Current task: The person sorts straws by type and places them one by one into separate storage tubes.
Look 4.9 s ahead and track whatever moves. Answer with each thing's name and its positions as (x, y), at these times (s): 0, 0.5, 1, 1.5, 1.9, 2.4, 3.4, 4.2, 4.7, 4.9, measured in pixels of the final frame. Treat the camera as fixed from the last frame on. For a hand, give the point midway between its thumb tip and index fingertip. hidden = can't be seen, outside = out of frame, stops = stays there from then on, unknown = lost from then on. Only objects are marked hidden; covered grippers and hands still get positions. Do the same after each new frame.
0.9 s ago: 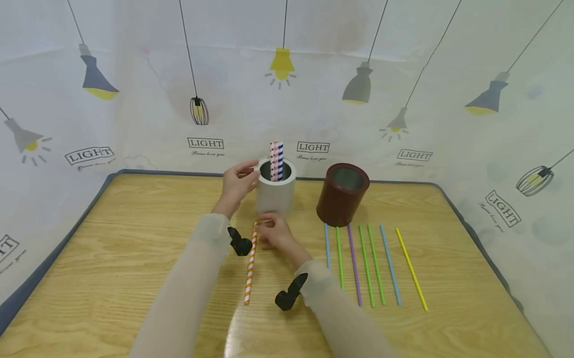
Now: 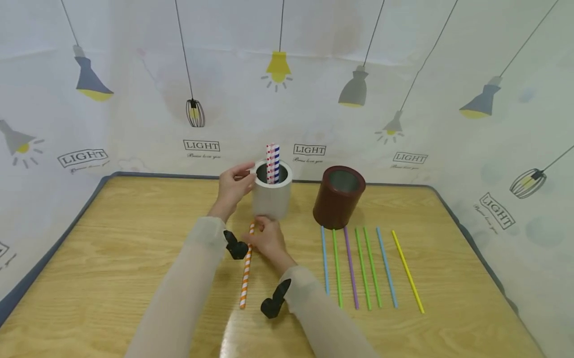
orange and white striped straw: (248, 266) (254, 268) (256, 268) (263, 260) (268, 252) (281, 234) (287, 164) (284, 141) (287, 156) (286, 160)
right hand: (252, 224) (252, 230) (256, 228) (264, 219) (268, 211) (279, 191) (288, 128) (287, 108) (287, 136) (286, 143)

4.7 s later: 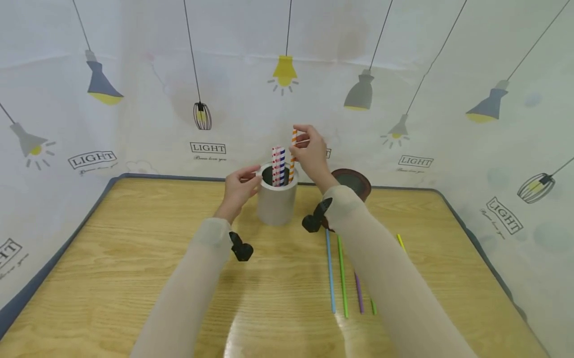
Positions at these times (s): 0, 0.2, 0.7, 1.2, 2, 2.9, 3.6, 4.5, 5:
left hand: (263, 172) (263, 172) (263, 172) (263, 173) (262, 172) (266, 170) (316, 186) (336, 180) (335, 181)
right hand: (293, 139) (291, 146) (290, 152) (288, 157) (287, 154) (296, 168) (342, 198) (397, 214) (402, 227)

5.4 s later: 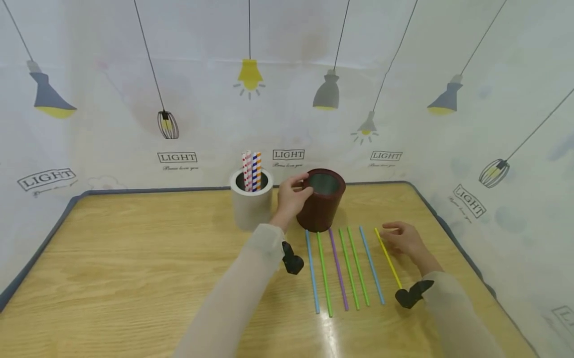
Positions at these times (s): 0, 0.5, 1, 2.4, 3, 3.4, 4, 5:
yellow straw: (391, 266) (391, 265) (389, 266) (389, 245) (374, 217) (360, 192) (344, 141) (317, 176)
right hand: (378, 227) (374, 233) (376, 232) (378, 209) (364, 181) (354, 158) (347, 111) (318, 164)

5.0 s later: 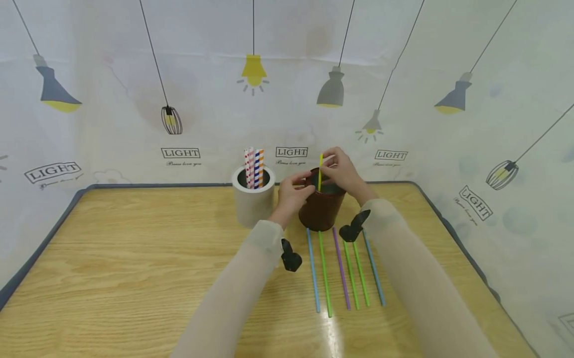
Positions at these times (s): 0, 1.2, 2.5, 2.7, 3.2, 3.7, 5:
right hand: (321, 162) (322, 161) (356, 194) (361, 202) (366, 219) (363, 225) (364, 227)

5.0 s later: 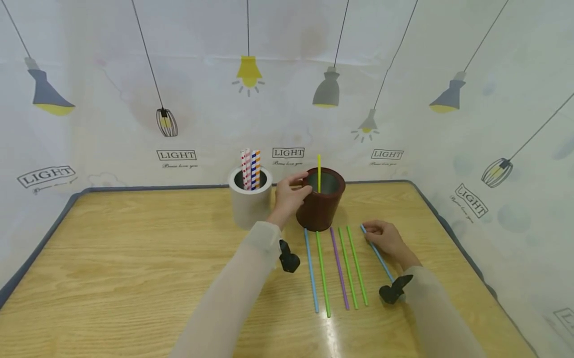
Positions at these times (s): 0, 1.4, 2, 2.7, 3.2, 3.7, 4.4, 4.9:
blue straw: (380, 259) (371, 183) (351, 138) (332, 167) (325, 174) stops
right hand: (361, 227) (359, 149) (357, 106) (332, 149) (325, 161) (324, 163) (332, 161) (344, 175)

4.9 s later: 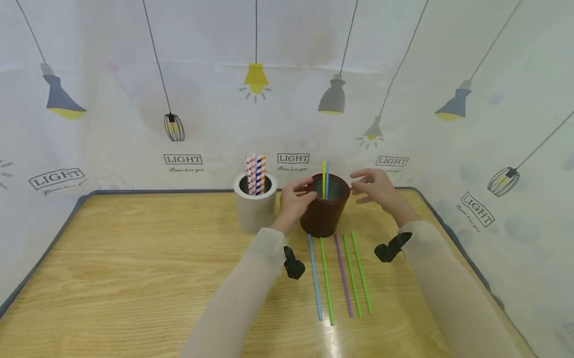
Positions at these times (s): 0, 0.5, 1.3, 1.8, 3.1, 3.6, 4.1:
green straw: (361, 272) (361, 272) (361, 272) (362, 273) (368, 270) (368, 238) (367, 183)
right hand: (349, 181) (358, 208) (354, 230) (350, 233) (355, 232) (361, 196) (366, 147)

